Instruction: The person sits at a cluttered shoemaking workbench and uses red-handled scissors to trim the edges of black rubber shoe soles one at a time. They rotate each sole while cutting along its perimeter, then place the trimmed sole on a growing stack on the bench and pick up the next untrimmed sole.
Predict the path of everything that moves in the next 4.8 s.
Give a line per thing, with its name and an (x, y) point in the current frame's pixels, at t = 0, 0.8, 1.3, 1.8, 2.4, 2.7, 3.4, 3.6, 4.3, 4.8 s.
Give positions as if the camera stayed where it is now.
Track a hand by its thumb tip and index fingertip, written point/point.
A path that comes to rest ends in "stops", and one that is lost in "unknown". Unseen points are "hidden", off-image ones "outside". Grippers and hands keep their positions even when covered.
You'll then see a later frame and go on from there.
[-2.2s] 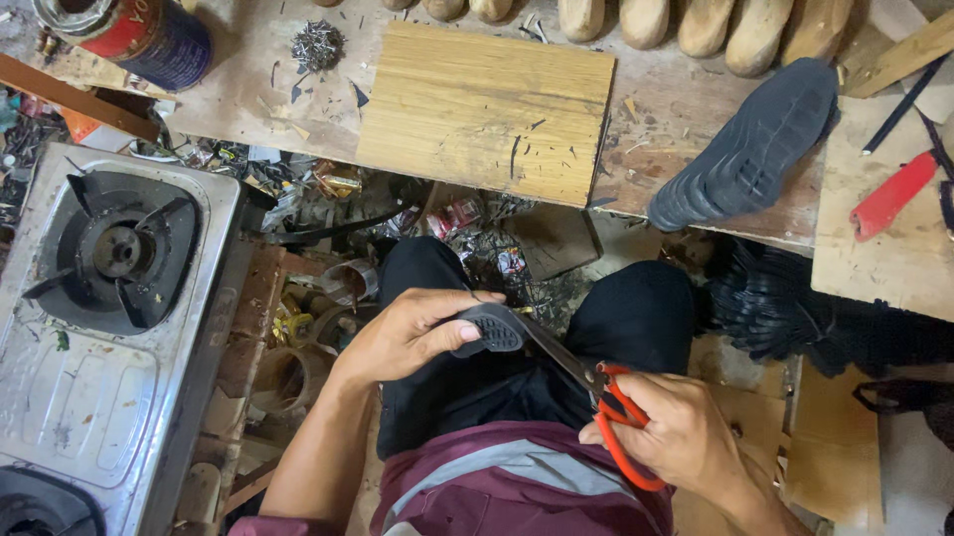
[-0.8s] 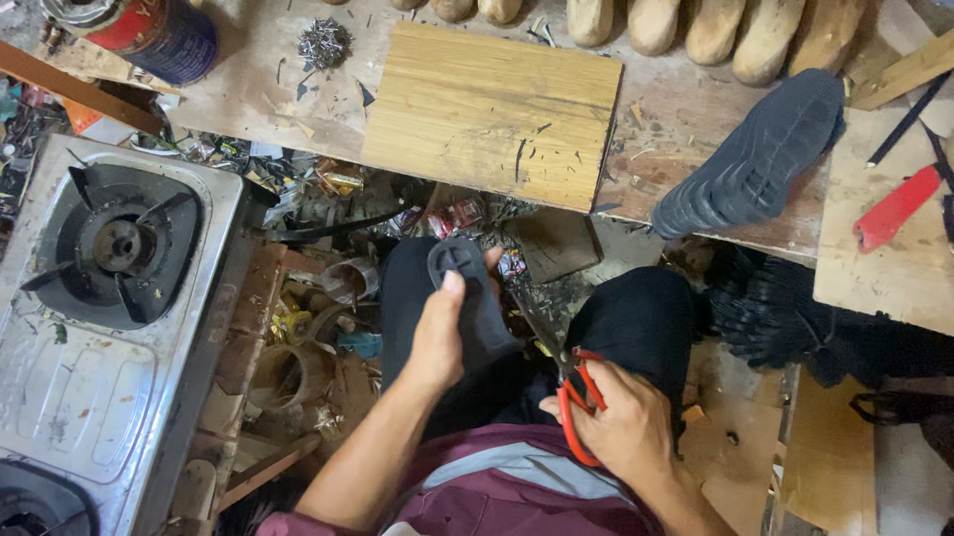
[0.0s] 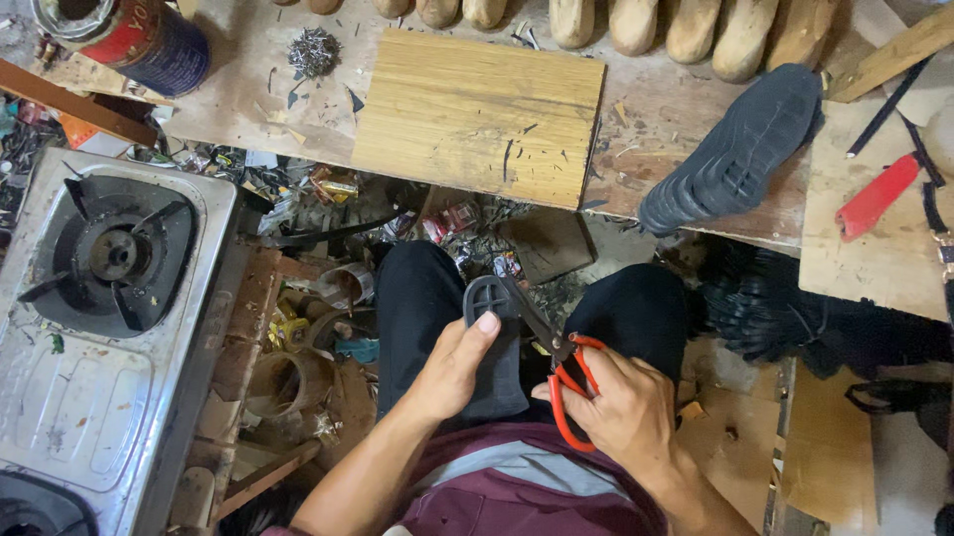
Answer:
red-handled scissors: (562, 357) (581, 352) (562, 361) (565, 349) (571, 350) (566, 352) (569, 368) (584, 367) (586, 366) (626, 352)
black rubber sole with grid heel: (493, 345) (448, 309) (428, 191) (478, 210) (462, 237) (484, 230) (815, 157) (826, 159) hidden hidden
stack of black rubber soles: (733, 153) (733, 153) (733, 153) (733, 153) (733, 153) (733, 153) (733, 153) (733, 153) (750, 174) (549, 48)
left hand: (486, 323)/(511, 334) (429, 263)/(469, 257) (371, 212)/(377, 194) (489, 249)/(494, 230) (494, 273)/(484, 228) (499, 271)/(505, 240) (850, 151)/(834, 121) (882, 171)/(795, 180) (845, 182)/(790, 153) (615, 101)/(597, 14)
right hand: (538, 392)/(573, 358) (568, 380)/(585, 366) (546, 382)/(560, 380) (548, 372)/(563, 371) (553, 371)/(583, 341) (554, 368)/(570, 361) (572, 392)/(595, 393) (596, 386)/(617, 397) (598, 388)/(612, 389) (629, 369)/(633, 362)

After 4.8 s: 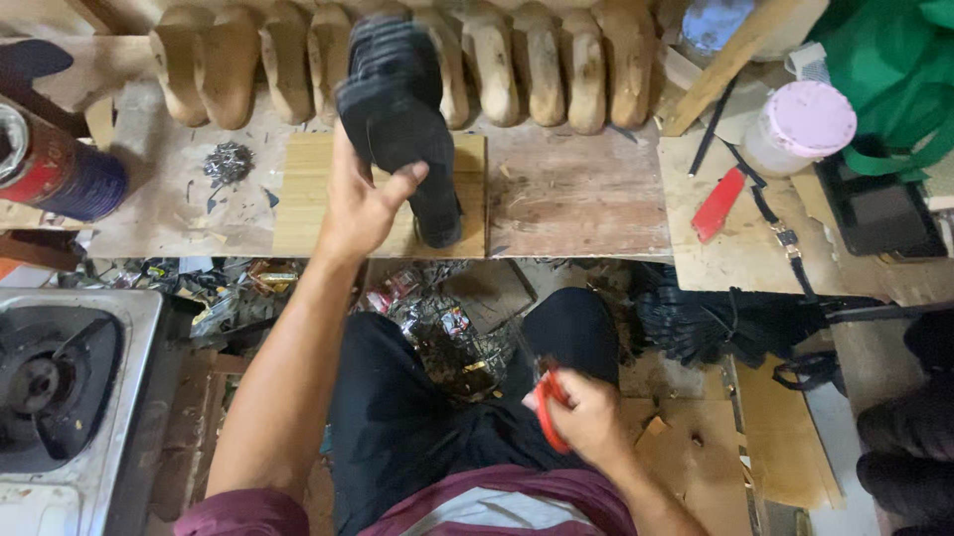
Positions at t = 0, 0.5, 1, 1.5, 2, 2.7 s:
red-handled scissors: (543, 380) (592, 206) (603, 219) stops
stack of black rubber soles: (400, 127) (381, 166) (470, 272) (576, 375) outside outside
left hand: (431, 162)/(395, 99) (393, 176)/(378, 142) (497, 301)/(497, 270) (616, 391)/(607, 347) (591, 311)/(603, 278) (526, 253)/(530, 237)
right hand: (530, 393)/(534, 385) (574, 222)/(599, 194) (499, 364)/(550, 273) (621, 426)/(636, 377) outside outside

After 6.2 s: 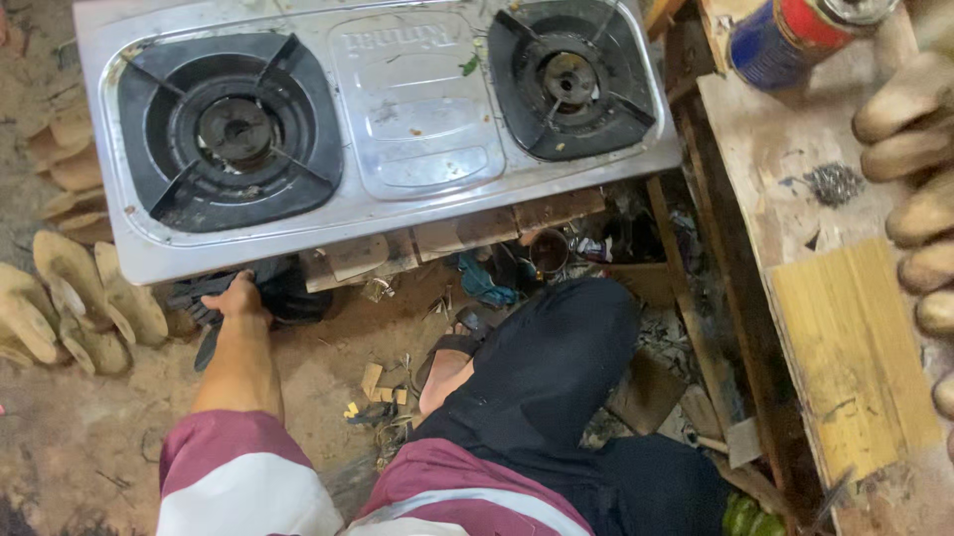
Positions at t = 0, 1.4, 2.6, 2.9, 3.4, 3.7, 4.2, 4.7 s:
tied bundle of black rubber soles: (250, 295) (684, 433) (761, 448) (882, 534) outside outside outside outside
left hand: (252, 241)/(178, 282) (695, 465)/(706, 443) (828, 492)/(818, 468) outside outside outside outside outside
right hand: (651, 507)/(666, 497) outside outside outside outside outside outside outside

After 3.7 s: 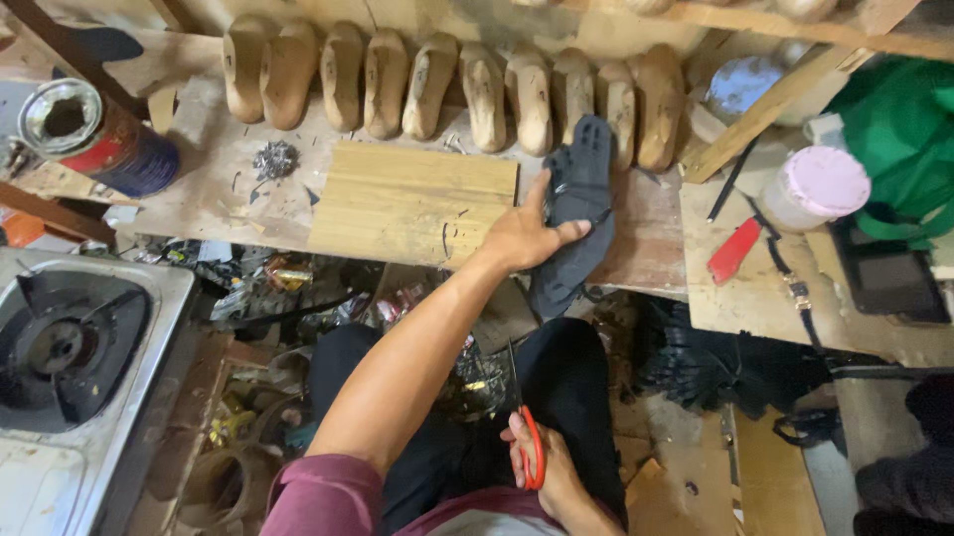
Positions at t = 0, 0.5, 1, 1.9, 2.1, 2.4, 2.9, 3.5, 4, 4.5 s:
red-handled scissors: (523, 412) (526, 416) (516, 407) (512, 372) (475, 358) (461, 349) (487, 328) (475, 394) (474, 402) (480, 406)
black ribbed pointed rubber sole: hidden hidden hidden (403, 326) (398, 335) (389, 351) (439, 358) (341, 312) (364, 324) (369, 322)
left hand: (600, 223)/(547, 155) (595, 262)/(582, 212) (579, 295)/(567, 253) (359, 263)/(369, 250) (357, 287)/(371, 273) (343, 297)/(361, 277) (424, 376)/(438, 344) (359, 336)/(336, 297) (386, 361)/(370, 314) (395, 366)/(384, 317)
right hand: (518, 412)/(504, 436) (516, 413)/(506, 436) (506, 408)/(500, 429) (496, 411)/(488, 381) (442, 409)/(453, 358) (441, 405)/(436, 371) (464, 372)/(472, 360) (469, 425)/(473, 390) (463, 442)/(482, 405) (470, 442)/(482, 414)

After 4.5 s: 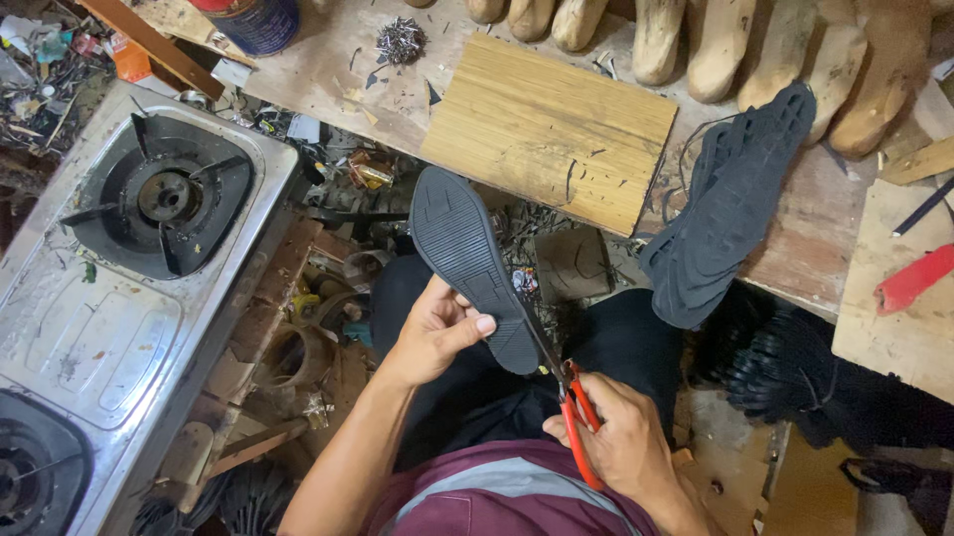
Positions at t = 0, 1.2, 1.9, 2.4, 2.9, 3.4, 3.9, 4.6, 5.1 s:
red-handled scissors: (566, 387) (560, 393) (561, 385) (566, 378) (570, 348) (567, 363) (570, 364) (573, 359) (582, 380)
black ribbed pointed rubber sole: (473, 268) (485, 291) (500, 299) (506, 298) (489, 273) (501, 305) (510, 325) (509, 328) (498, 338)
left hand: (490, 322)/(488, 265) (499, 316)/(497, 277) (508, 330)/(510, 295) (509, 327)/(512, 292) (482, 279)/(491, 247) (491, 314)/(503, 271) (500, 322)/(509, 285) (492, 327)/(502, 308) (486, 335)/(499, 319)
right hand: (548, 420)/(566, 395) (540, 420)/(549, 410) (537, 406)/(547, 407) (546, 404)/(556, 405) (544, 382)/(570, 347) (536, 401)/(577, 381) (539, 402)/(578, 376) (541, 406)/(579, 364) (556, 420)/(595, 384)

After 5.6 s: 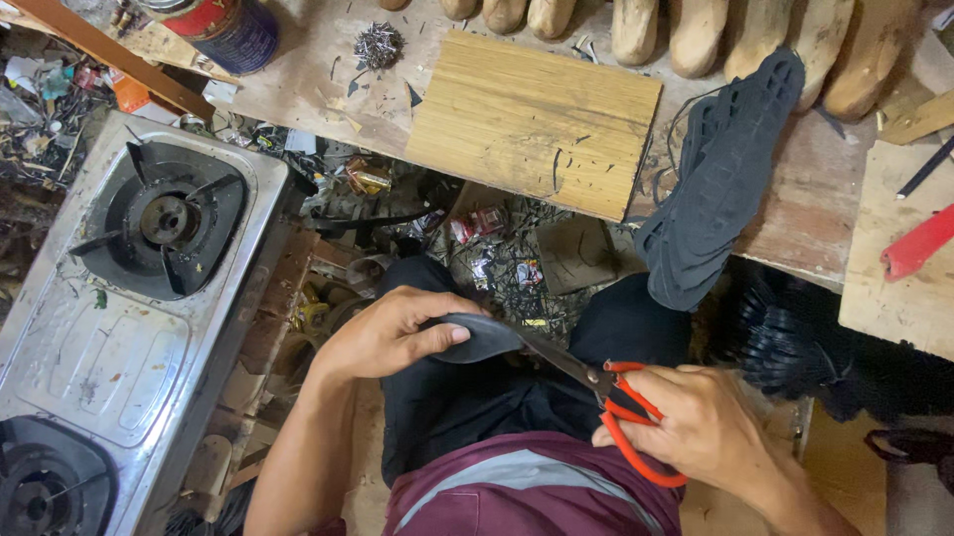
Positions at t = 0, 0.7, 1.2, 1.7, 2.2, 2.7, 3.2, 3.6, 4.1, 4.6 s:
red-handled scissors: (602, 386) (629, 318) (579, 367) (573, 377) (575, 376) (578, 384) (574, 369) (564, 379) (567, 394) (570, 394)
black ribbed pointed rubber sole: (474, 338) (562, 338) (425, 270) (443, 281) (448, 285) (444, 288) (488, 303) (475, 315) (491, 332) (477, 309)
left hand: (463, 337)/(480, 323) (504, 363)/(542, 376) (437, 289)/(432, 261) (445, 300)/(440, 268) (453, 306)/(445, 273) (451, 313)/(447, 282) (490, 335)/(498, 300) (472, 311)/(466, 267) (494, 325)/(493, 284) (456, 293)/(470, 259)
right hand: (600, 442)/(622, 398) (582, 355)/(592, 336) (565, 406)/(578, 370) (553, 416)/(576, 368) (554, 415)/(576, 366) (565, 415)/(584, 397) (553, 400)/(575, 391) (555, 413)/(562, 393) (550, 423)/(558, 413) (548, 419)/(558, 401)

